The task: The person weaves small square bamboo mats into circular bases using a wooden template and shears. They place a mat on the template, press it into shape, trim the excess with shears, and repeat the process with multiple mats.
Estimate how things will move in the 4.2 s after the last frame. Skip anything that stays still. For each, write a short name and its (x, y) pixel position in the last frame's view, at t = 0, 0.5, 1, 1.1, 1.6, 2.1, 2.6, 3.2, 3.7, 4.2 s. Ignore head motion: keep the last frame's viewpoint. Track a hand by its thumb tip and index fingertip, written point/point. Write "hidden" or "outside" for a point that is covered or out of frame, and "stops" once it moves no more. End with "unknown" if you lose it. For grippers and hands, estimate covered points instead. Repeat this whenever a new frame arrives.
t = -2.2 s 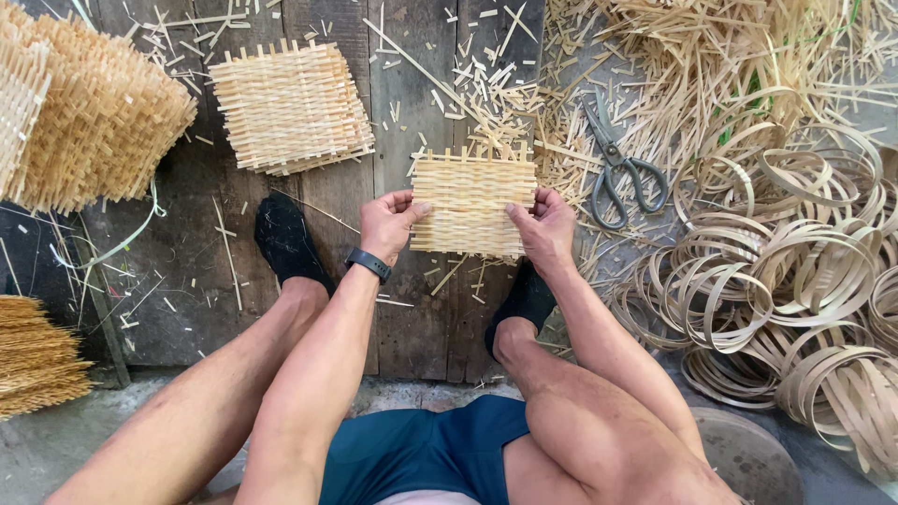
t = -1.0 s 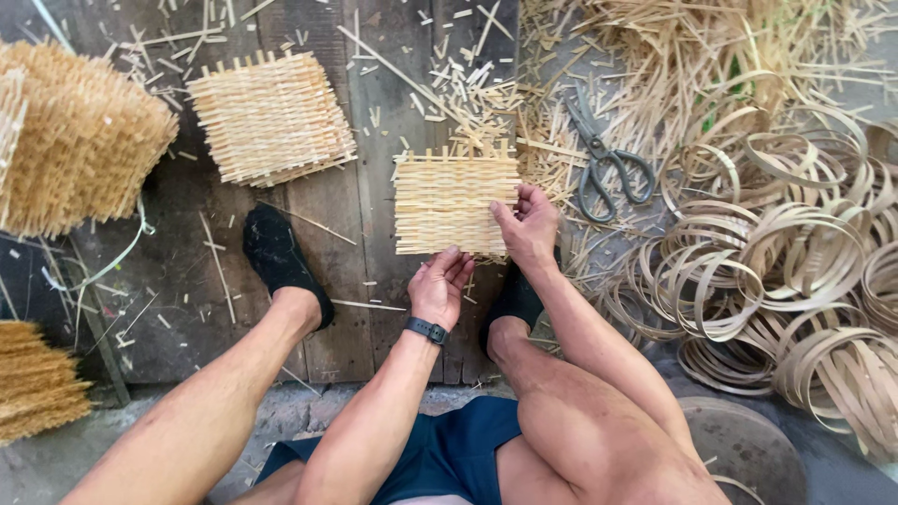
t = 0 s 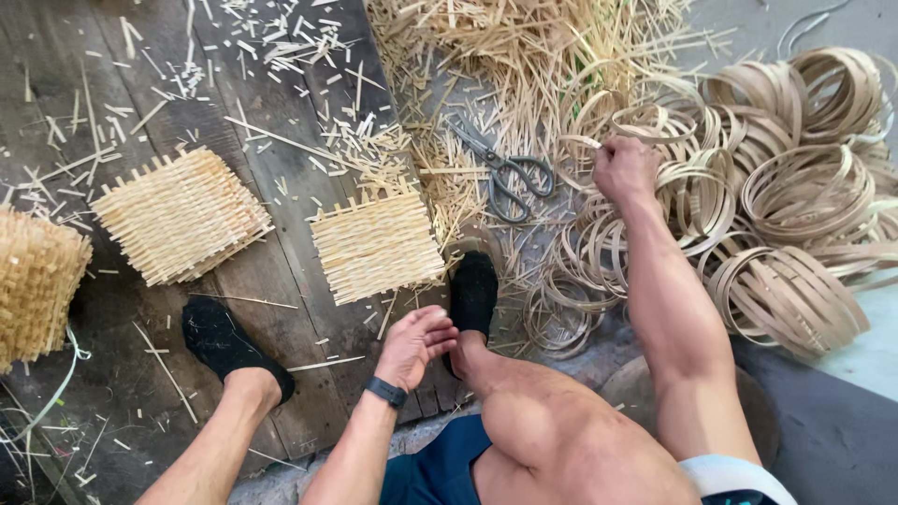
thin bamboo ring: (592, 157) (414, 270) (410, 294) (403, 290) (379, 268) (383, 249) (380, 246) (380, 245) (378, 243) (378, 236)
left hand: (435, 313)/(437, 311) (356, 223)/(376, 241) (358, 246)/(345, 265) (348, 244)/(339, 264) (316, 233)/(326, 253) (345, 254)/(337, 245) (345, 255)/(337, 246) (345, 252)/(335, 246) (342, 246)/(334, 246) (362, 200)/(361, 195)
right hand: (596, 152)/(598, 149) (449, 283)/(454, 266) (409, 236)/(446, 262) (407, 230)/(433, 259) (413, 211)/(432, 245) (421, 232)/(416, 221) (415, 228)/(415, 219) (411, 226)/(415, 219) (412, 229)/(416, 218) (396, 251)/(403, 268)

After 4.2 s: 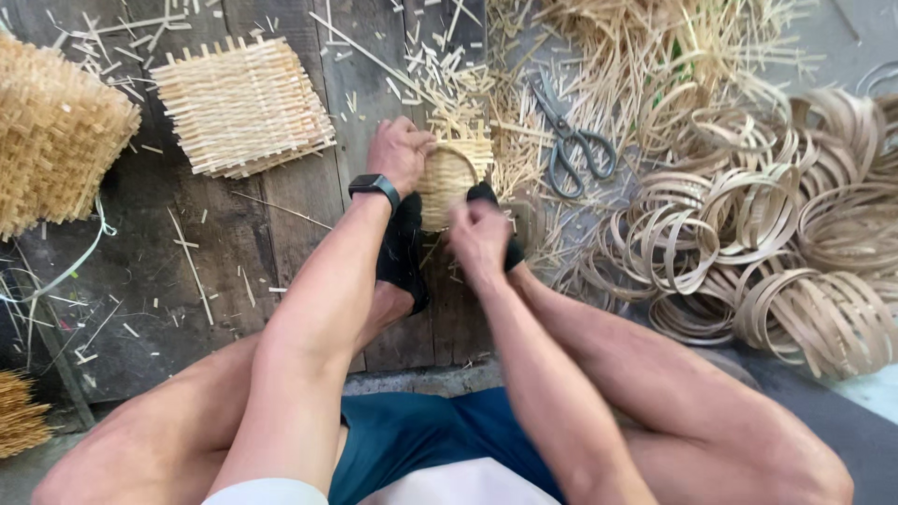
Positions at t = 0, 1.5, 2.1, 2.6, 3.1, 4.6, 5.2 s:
square woven bamboo mat: (443, 182) (437, 186) (439, 182) (458, 167) (496, 173) (478, 164) (482, 161)
thin bamboo ring: (441, 187) (434, 198) (433, 189) (440, 157) hidden hidden hidden
metal shears: (564, 132) (564, 132) (564, 132) (564, 132) (570, 142) (522, 178) (522, 175)
round wooden template with block handle: hidden hidden hidden (441, 177) (462, 185) stops
left hand: (434, 145)/(434, 141) (418, 150)/(423, 151) (399, 158)/(401, 160) (423, 163)/(417, 137) (464, 217)/(458, 172) (457, 211)/(465, 152) (477, 211)/(467, 165)
right hand: (455, 205)/(457, 224) (456, 161)/(462, 154) (468, 150)/(464, 155) (637, 131)/(651, 133) (571, 191)/(593, 164) (526, 189)/(555, 185) (532, 189)/(556, 176)

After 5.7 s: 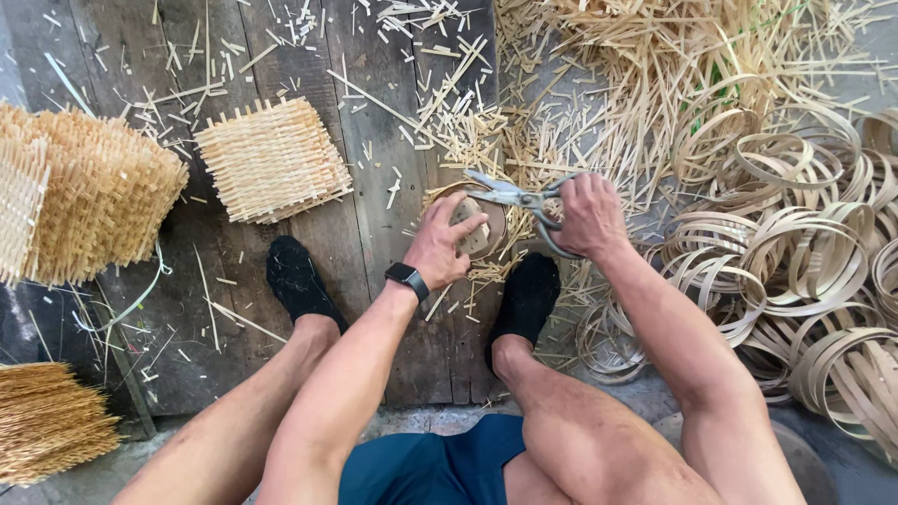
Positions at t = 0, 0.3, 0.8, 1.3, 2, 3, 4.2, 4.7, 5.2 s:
metal shears: (529, 199) (538, 201) (529, 197) (522, 198) (538, 197) (589, 172) stops
left hand: (459, 253)/(485, 217) (473, 241)/(436, 189) (457, 236)/(461, 188) (484, 227)/(440, 193) (473, 245)/(453, 197) (455, 194)/(452, 187) (432, 230)/(441, 228) (434, 236)/(443, 231) (459, 218)/(451, 201)
right hand: (545, 217)/(574, 196) (562, 206)/(584, 198) (547, 210)/(574, 194) (544, 212)/(565, 193) (567, 199)/(583, 200) (515, 229)/(520, 216) (484, 233)/(488, 240) (484, 240)/(486, 248) (467, 236)/(470, 225)

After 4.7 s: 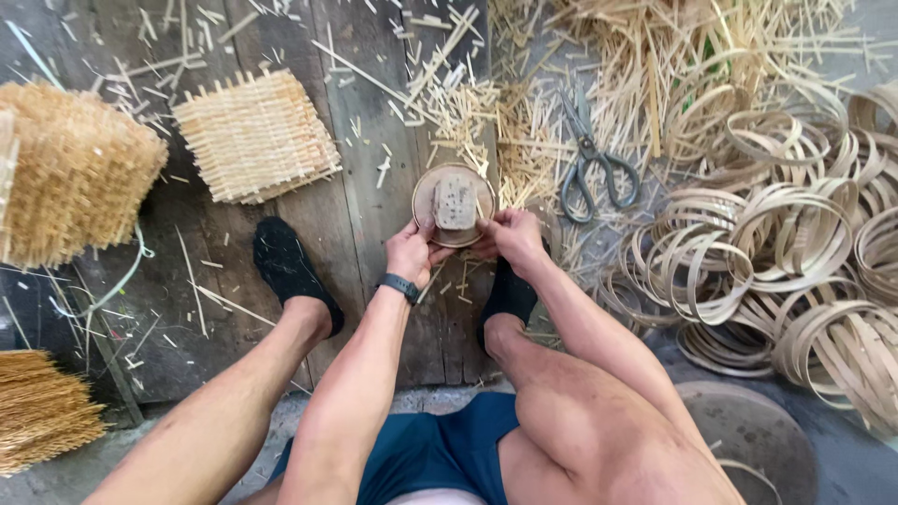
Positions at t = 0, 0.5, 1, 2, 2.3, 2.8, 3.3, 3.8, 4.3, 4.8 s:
square woven bamboo mat: (453, 206) (441, 202) (427, 197) hidden hidden hidden hidden hidden hidden hidden
square woven bamboo mat: (257, 135) (257, 135) (257, 135) (257, 135) (256, 141) (227, 115) (431, 201) (440, 205) stops
thin bamboo ring: (453, 206) (441, 202) (427, 197) hidden hidden hidden hidden hidden hidden hidden
round wooden template with block handle: (453, 203) (461, 210) (469, 211) (444, 219) (439, 210) (443, 209) hidden hidden hidden hidden
left hand: (428, 217)/(438, 211) (455, 194)/(446, 178) (407, 160)/(409, 158) (427, 196)/(422, 188) (265, 173)/(260, 138) (253, 144)/(256, 153) (405, 219)/(370, 193) (408, 212)/(401, 204) (417, 234)/(396, 225) (441, 252)/(435, 245)
right hand: (479, 220)/(481, 229) (463, 214)/(465, 204) (488, 209)/(477, 224) (475, 210)/(464, 207) (474, 216)/(467, 217) (499, 208)/(489, 211) (486, 204)/(493, 200) stops

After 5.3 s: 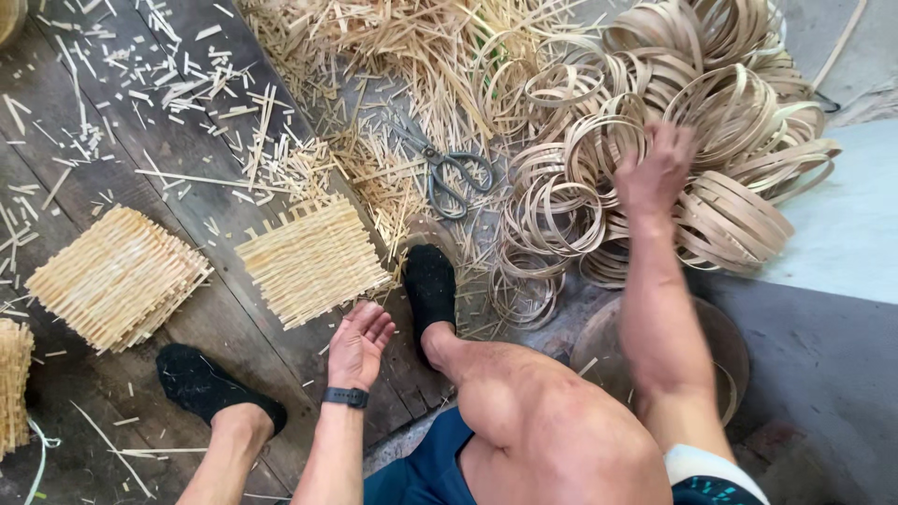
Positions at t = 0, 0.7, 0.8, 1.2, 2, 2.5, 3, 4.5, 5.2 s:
thin bamboo ring: hidden (600, 135) (562, 144) (426, 315) (345, 343) (305, 306) (288, 286) (319, 263) (320, 264)
left hand: (368, 310)/(365, 303) (397, 287)/(391, 272) (413, 273)/(402, 241) (363, 275)/(381, 256) (231, 260)/(284, 310) (232, 269)/(239, 286) (215, 262)/(245, 268) (281, 276)/(271, 270) (297, 225)/(294, 217)
right hand: (631, 144)/(647, 127) (638, 79)/(633, 94) (589, 97)/(582, 107) (403, 292)/(381, 258) (290, 313)/(258, 312) (307, 233)/(334, 262) (323, 247)/(334, 256) (351, 245)/(356, 237) (332, 294)/(339, 308)

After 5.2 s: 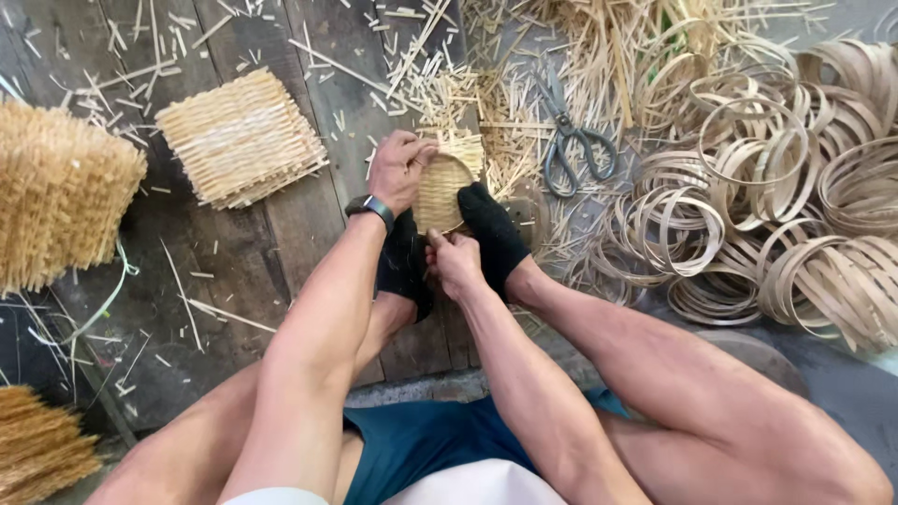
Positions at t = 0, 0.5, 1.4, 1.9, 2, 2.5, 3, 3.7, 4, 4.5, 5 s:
square woven bamboo mat: (438, 185) (442, 183) (451, 177) (454, 207) (454, 206) (474, 123) (469, 156) (466, 153) (469, 151) stops
metal shears: (564, 128) (564, 128) (564, 128) (564, 128) (571, 148) (561, 153) (498, 174) (518, 175) (505, 170) (506, 172) (528, 163)
round wooden template with block handle: hidden hidden hidden (433, 192) (428, 199) (441, 165) (451, 185) (448, 183) (451, 184) stops
left hand: (438, 146)/(436, 138) (435, 148)/(432, 142) (433, 143)/(429, 148) (423, 237)/(436, 229) (418, 254)/(430, 237) (447, 186)/(445, 150) (461, 204)/(433, 164) (471, 207)/(431, 164) (474, 199)/(447, 154) (469, 208)/(443, 159) (463, 214)/(451, 160)
right hand: (431, 227)/(431, 243) (443, 226)/(438, 232) (463, 160)/(469, 165) (600, 168)/(610, 162) (583, 184)/(596, 170) (546, 193)/(560, 182) (520, 188)/(540, 171) (537, 182)/(554, 171) (524, 180)/(549, 171) (527, 183)/(550, 172) (539, 185)/(567, 157)

